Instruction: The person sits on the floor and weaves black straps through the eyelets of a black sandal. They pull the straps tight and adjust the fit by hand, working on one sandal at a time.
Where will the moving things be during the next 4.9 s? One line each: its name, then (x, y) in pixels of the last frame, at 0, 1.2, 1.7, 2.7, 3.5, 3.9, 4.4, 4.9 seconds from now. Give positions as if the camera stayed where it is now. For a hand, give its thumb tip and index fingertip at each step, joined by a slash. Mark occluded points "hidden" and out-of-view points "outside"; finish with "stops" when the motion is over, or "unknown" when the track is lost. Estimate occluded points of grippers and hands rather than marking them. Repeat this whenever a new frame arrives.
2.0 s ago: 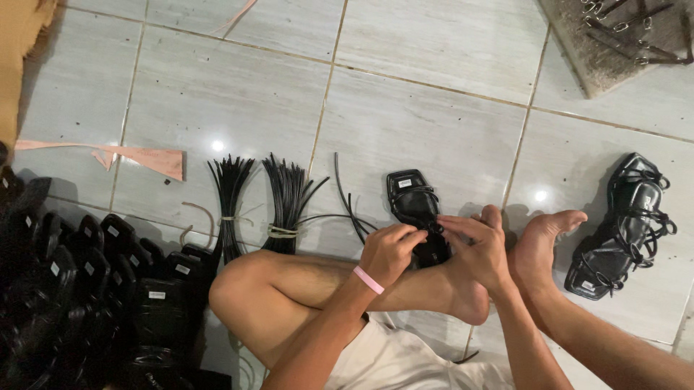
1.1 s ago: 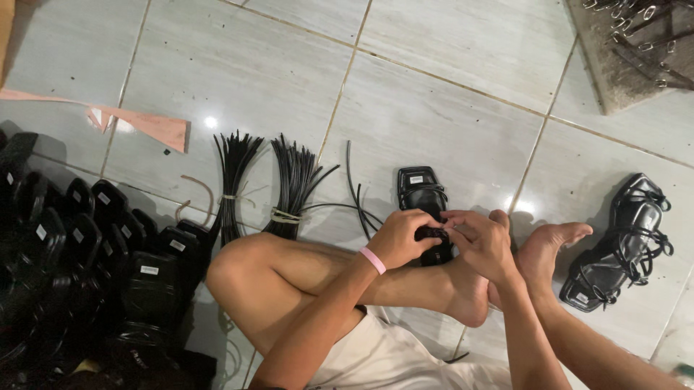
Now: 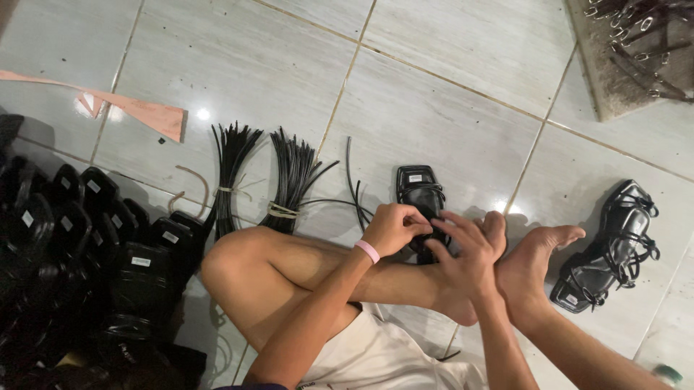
left hand: (429, 228)/(426, 225) (441, 235)/(438, 222) (439, 233)/(436, 225) (437, 222)/(437, 222) (440, 235)/(441, 227) (444, 235)/(440, 223) (440, 231)/(439, 226) (444, 238)/(443, 223)
right hand: (438, 237)/(441, 221) (453, 235)/(447, 231) (460, 236)/(449, 230) (442, 235)/(441, 229) (462, 242)/(449, 235) (450, 235)/(446, 231) (458, 238)/(449, 236) (449, 238)/(445, 232)

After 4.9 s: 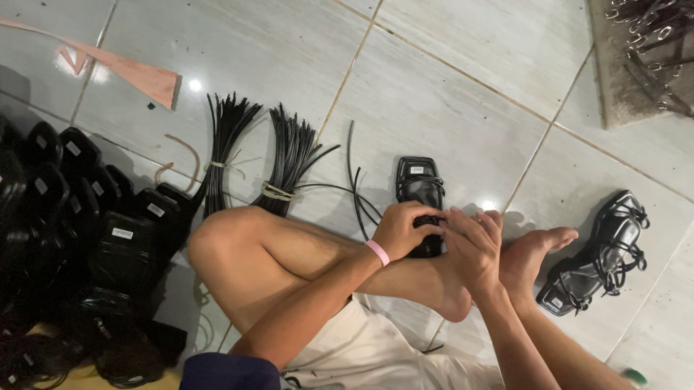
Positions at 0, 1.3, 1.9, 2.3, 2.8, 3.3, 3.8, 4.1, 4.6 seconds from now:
left hand: (442, 230)/(442, 215) (432, 214)/(427, 214) (433, 216)/(428, 212) (431, 211)/(422, 214) (430, 208)/(426, 200) (429, 238)/(441, 200) (437, 245)/(447, 205) (437, 239)/(442, 207) (436, 222)/(435, 208)
right hand: (447, 231)/(444, 224) (434, 225)/(442, 216) (430, 231)/(441, 211) (434, 222)/(441, 217) (448, 226)/(447, 205) (456, 219)/(448, 208) (457, 214)/(449, 206) (456, 222)/(454, 208) (444, 230)/(450, 210)

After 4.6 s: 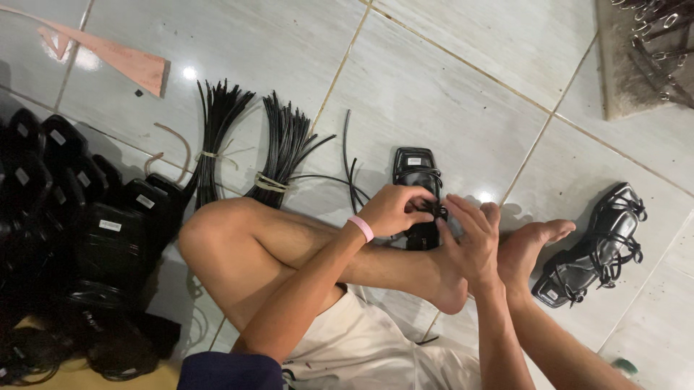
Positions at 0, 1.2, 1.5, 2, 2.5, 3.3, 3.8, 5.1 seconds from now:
left hand: (432, 214)/(432, 200) (430, 202)/(419, 204) (434, 215)/(430, 203) (425, 202)/(418, 202) (431, 212)/(425, 199) (431, 212)/(436, 207) (427, 219)/(433, 194) (439, 214)/(429, 206)
right hand: (440, 222)/(446, 202) (449, 220)/(443, 217) (441, 220)/(440, 210) (427, 212)/(432, 202) (434, 222)/(441, 208) (451, 222)/(440, 218) (447, 217)/(447, 205) (451, 206)/(446, 198)

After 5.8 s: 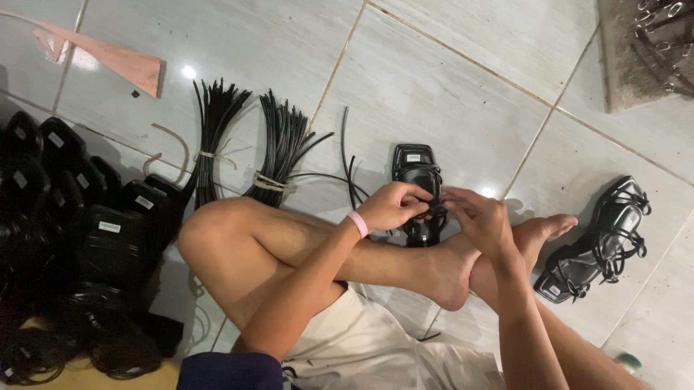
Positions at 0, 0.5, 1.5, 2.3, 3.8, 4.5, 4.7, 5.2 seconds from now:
left hand: (431, 210)/(433, 205) (433, 214)/(428, 216) (431, 204)/(433, 205) (426, 208)/(437, 195) (428, 215)/(424, 207) (424, 213)/(421, 210) (423, 216)/(431, 190) (425, 221)/(437, 199)
right hand: (448, 204)/(446, 191) (437, 199)/(436, 193) (442, 207)/(446, 205) (461, 210)/(458, 196) (452, 213)/(454, 206) (458, 214)/(457, 206) (454, 217)/(458, 205) (451, 218)/(457, 205)

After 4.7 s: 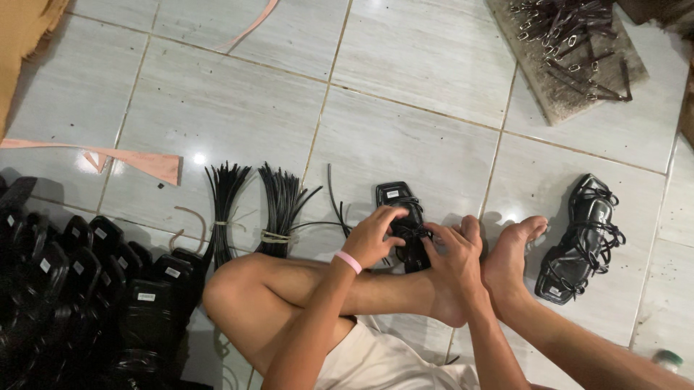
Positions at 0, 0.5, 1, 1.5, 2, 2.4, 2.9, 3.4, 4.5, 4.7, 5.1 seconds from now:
thin black strap: (335, 208) (335, 208) (335, 208) (335, 208) (337, 214) (327, 172) (407, 201) (437, 165) (384, 158) (384, 160) (400, 178)
thin black strap: (345, 226) (345, 226) (345, 226) (345, 226) (345, 226) (314, 230) (314, 188) stops
long curved black strap: (325, 223) (325, 223) (325, 223) (325, 223) (325, 223) (340, 213) (309, 142) stops
left hand: (403, 242)/(405, 218) (407, 248)/(413, 226) (401, 248)/(407, 216) (328, 200)/(310, 193) (336, 197)/(325, 194) (326, 167)/(324, 165) (409, 229)/(411, 226) (389, 218)/(385, 190) (389, 220)/(395, 215) (394, 217)/(396, 212) (397, 210)/(397, 205)
right hand: (428, 237)/(428, 225) (427, 239)/(429, 226) (427, 242)/(431, 222) (436, 244)/(429, 229) (433, 239)/(429, 226) (430, 239)/(427, 227) (428, 232)/(422, 233) (422, 185)/(424, 180) (399, 187)/(393, 183) (399, 188)/(393, 184) (405, 190)/(400, 185)

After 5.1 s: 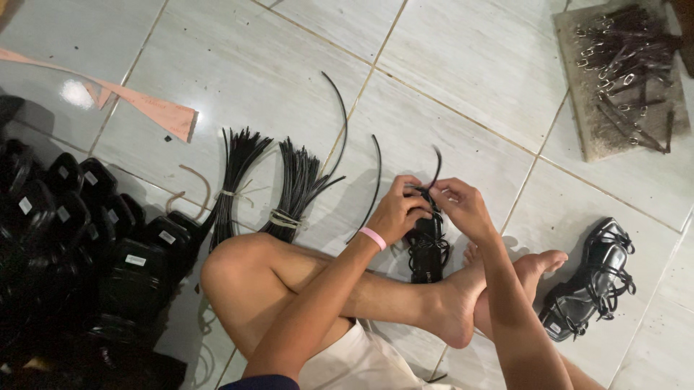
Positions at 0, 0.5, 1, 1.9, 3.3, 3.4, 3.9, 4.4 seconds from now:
thin black strap: (434, 182) (453, 227) (442, 247) (411, 227) (446, 221) (454, 224) (458, 230) (453, 207)
right hand: (436, 194)/(432, 188) (454, 228)/(449, 220) (454, 292)/(455, 283) (457, 239)/(454, 246) (461, 223)/(459, 227) (477, 234)/(472, 236) (507, 255)/(494, 246) (445, 216)/(442, 217)

